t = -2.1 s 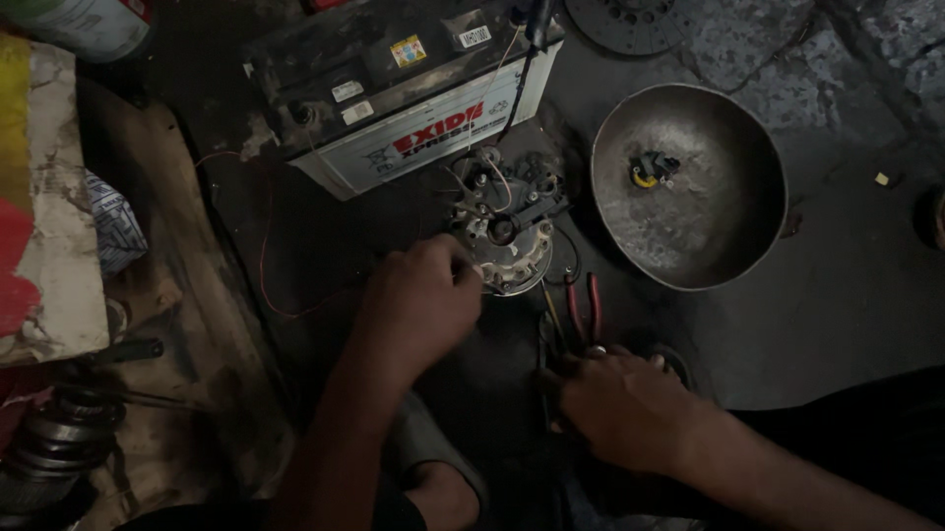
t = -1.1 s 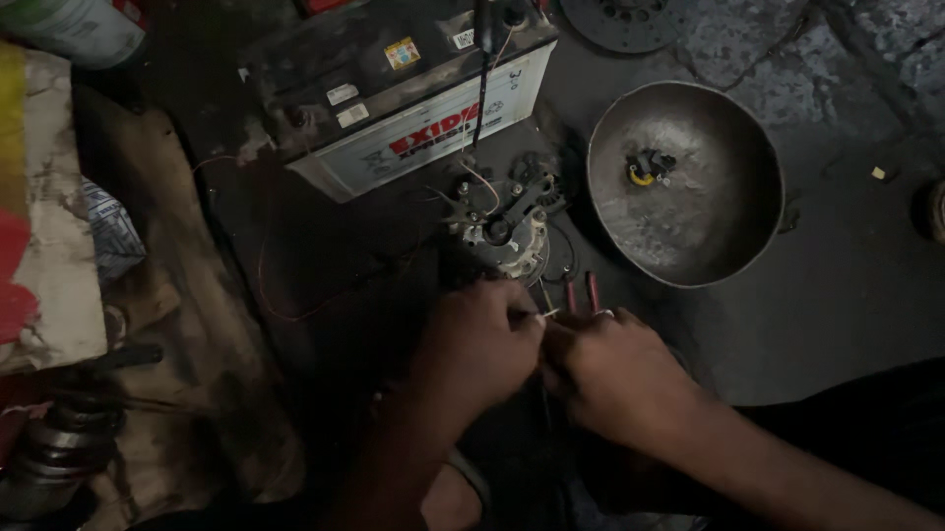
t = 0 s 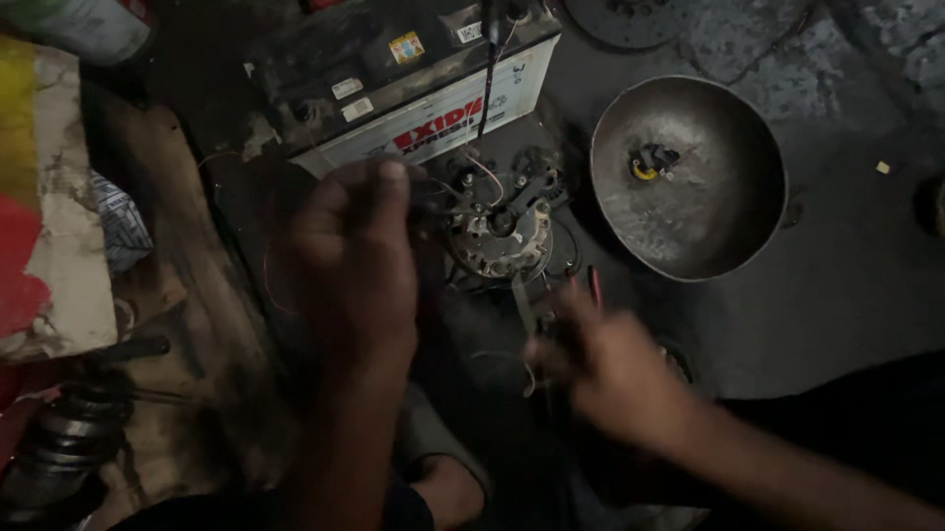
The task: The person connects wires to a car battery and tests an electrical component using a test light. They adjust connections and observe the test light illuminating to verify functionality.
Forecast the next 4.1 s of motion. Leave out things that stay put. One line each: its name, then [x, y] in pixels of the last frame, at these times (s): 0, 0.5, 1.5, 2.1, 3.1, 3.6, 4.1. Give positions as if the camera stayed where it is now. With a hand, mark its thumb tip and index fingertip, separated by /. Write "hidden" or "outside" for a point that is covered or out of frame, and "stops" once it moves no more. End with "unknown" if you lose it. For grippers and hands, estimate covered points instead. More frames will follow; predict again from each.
thin white jumper wire: [529, 361] [545, 318] [551, 315] stops
left hand: [392, 169]/[404, 172] [413, 168]/[423, 177] [420, 170]/[433, 183] stops
right hand: [548, 369]/[555, 355] [547, 284]/[545, 279] [558, 278]/[551, 273] [549, 253]/[552, 273] stops

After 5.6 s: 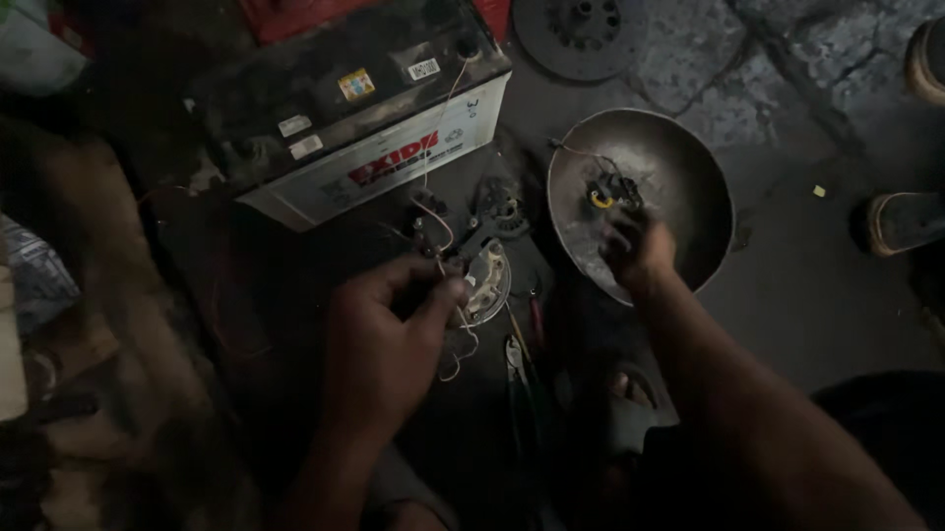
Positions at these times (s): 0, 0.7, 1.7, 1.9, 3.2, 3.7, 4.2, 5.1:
thin white jumper wire: [465, 327] [466, 347] [419, 265] [390, 254] [581, 232] [569, 251] [566, 223] hidden
black test light socket with leads: [622, 184] [628, 149] hidden hidden hidden hidden hidden [610, 22]
small amber bulb: hidden [461, 297] [535, 162] [457, 141] [702, 225] [687, 241] [681, 169] outside
left hand: [462, 283]/[460, 280] [467, 304]/[458, 303] [528, 208]/[546, 166] [461, 181]/[470, 134] [644, 253]/[633, 195] [616, 266]/[625, 218] [642, 229]/[639, 195] [310, 85]/[373, 99]
right hand: [643, 191]/[619, 194] [652, 139]/[639, 142] [597, 217]/[609, 173] [574, 238]/[581, 194] [722, 237]/[712, 195] [696, 261]/[689, 214] [706, 189]/[696, 153] [490, 155]/[501, 133]

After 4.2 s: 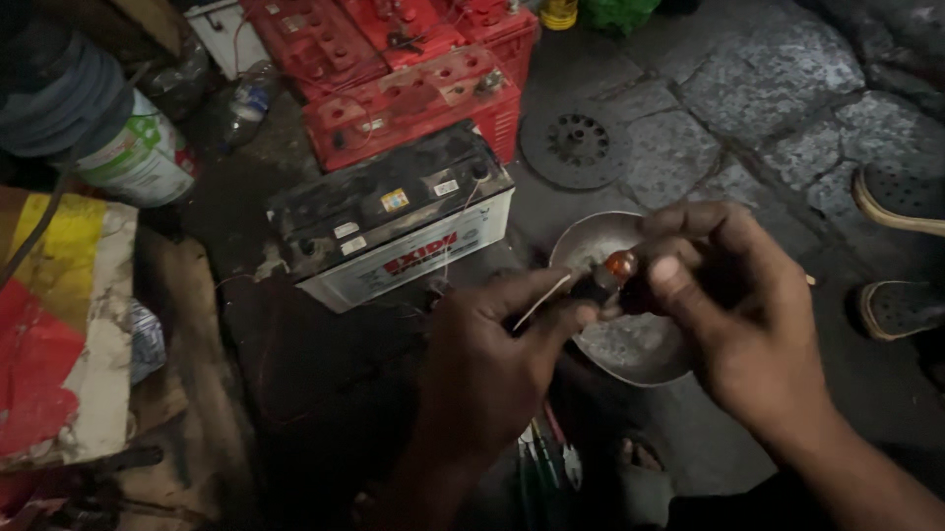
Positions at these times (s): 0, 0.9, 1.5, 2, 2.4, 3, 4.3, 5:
black test light socket with leads: [595, 288] [528, 167] [510, 199] [500, 200] [471, 208] [456, 178] [485, 226] [442, 241]
small amber bulb: [620, 265] [546, 132] [526, 175] [512, 175] [471, 189] [456, 157] [495, 202] [453, 202]
left hand: [589, 308]/[591, 284] [366, 218]/[404, 222] [345, 202]/[401, 210] [338, 203]/[404, 212] [343, 200]/[408, 208] [333, 206]/[393, 213] [332, 211]/[393, 224] [334, 213]/[393, 226]
right hand: [643, 280]/[636, 254] [492, 253]/[500, 237] [469, 255]/[476, 246] [464, 257]/[469, 246] [458, 257]/[461, 241] [444, 262]/[450, 258] [457, 275]/[462, 267] [454, 277]/[455, 260]

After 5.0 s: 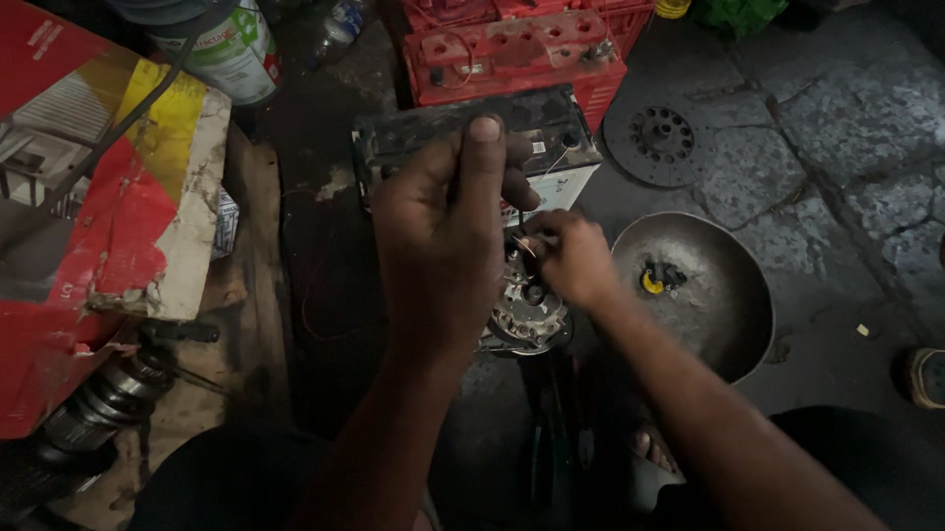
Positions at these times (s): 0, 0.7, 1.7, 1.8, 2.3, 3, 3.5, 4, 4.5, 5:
thin white jumper wire: hidden hidden hidden hidden [626, 325] [611, 357] [589, 357] [591, 364] [581, 368] [576, 376]
black test light socket with leads: [518, 199] [506, 178] [505, 175] [511, 176] [508, 166] [498, 148] [498, 150] [513, 156] [447, 185] [423, 197]
small amber bulb: [542, 162] [500, 152] [498, 148] [508, 149] [505, 139] [494, 122] [494, 123] [512, 131] [435, 158] [405, 177]
left hand: [488, 126]/[527, 157] [538, 217]/[526, 230] [537, 207]/[528, 214] [540, 203]/[531, 214] [526, 208]/[535, 195] [506, 225]/[517, 178] [516, 234]/[476, 143] [515, 230]/[515, 212] [489, 248]/[481, 228] [482, 256]/[469, 232]
right hand: [522, 238]/[526, 221] [529, 239]/[522, 225] [511, 257]/[510, 265] [517, 255]/[515, 266] [648, 282]/[642, 288] [618, 357]/[610, 350] [598, 363]/[594, 358] [598, 355]/[591, 350] [590, 346]/[586, 343] [580, 343]/[576, 343]

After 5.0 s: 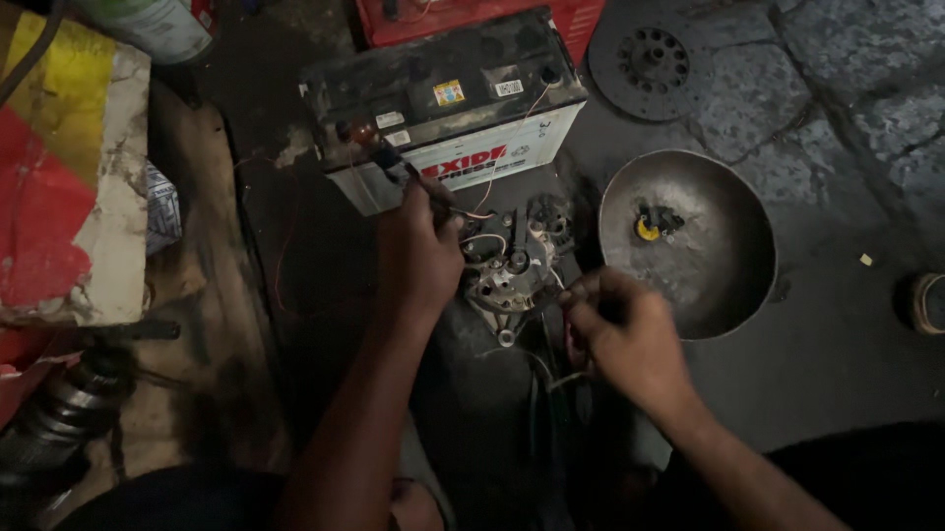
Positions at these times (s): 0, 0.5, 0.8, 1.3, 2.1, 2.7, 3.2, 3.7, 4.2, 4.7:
thin white jumper wire: [570, 339] [562, 302] [557, 282] [543, 296] [545, 298] [531, 297] [529, 298] [529, 298] [528, 299] [550, 295]
black test light socket with leads: [387, 156] [406, 147] [397, 156] [396, 152] [393, 146] stops
small amber bulb: [363, 134] [391, 124] [376, 130] [379, 129] [375, 120] stops
left hand: [460, 218]/[444, 192] [466, 223]/[457, 216] [466, 226]/[455, 223] stops
right hand: [572, 304]/[568, 305] [573, 303]/[565, 304] [574, 294]/[564, 288] [564, 303]/[557, 297] [562, 306]/[551, 301] [544, 314]/[537, 303] [544, 312]/[538, 305] [545, 314]/[539, 303] [542, 314]/[535, 305] [567, 301]/[556, 293]

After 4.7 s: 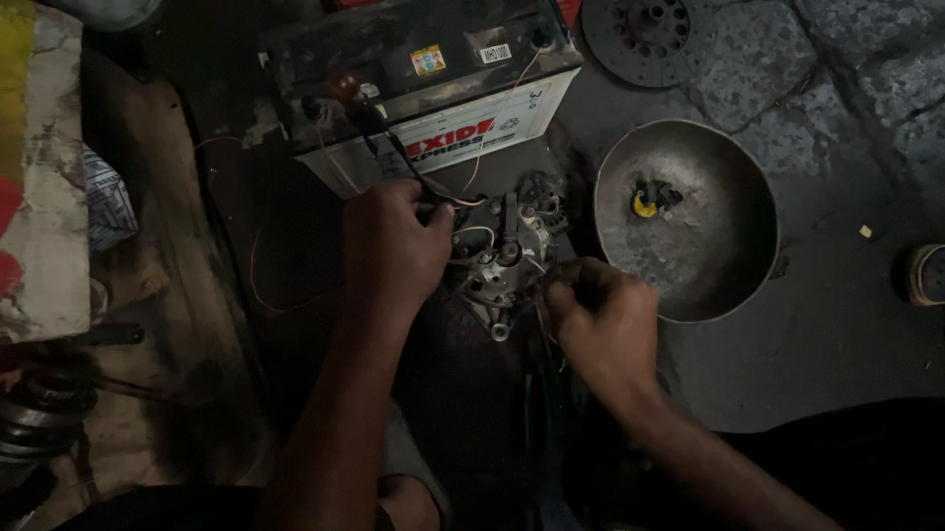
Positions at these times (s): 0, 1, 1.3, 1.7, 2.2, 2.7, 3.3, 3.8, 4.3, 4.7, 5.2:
thin white jumper wire: [543, 283] [531, 282] [523, 285] [539, 288] [545, 280] [524, 281] [522, 284] [537, 278] stops
right hand: [562, 290]/[550, 280] [547, 296]/[536, 285] [542, 303]/[532, 296] [553, 287]/[542, 282] [563, 280]/[553, 268] [537, 301]/[530, 286] [537, 301]/[528, 289] [553, 284]/[544, 275] [559, 279]/[549, 266] [551, 290]/[541, 282] [551, 289]/[544, 279]

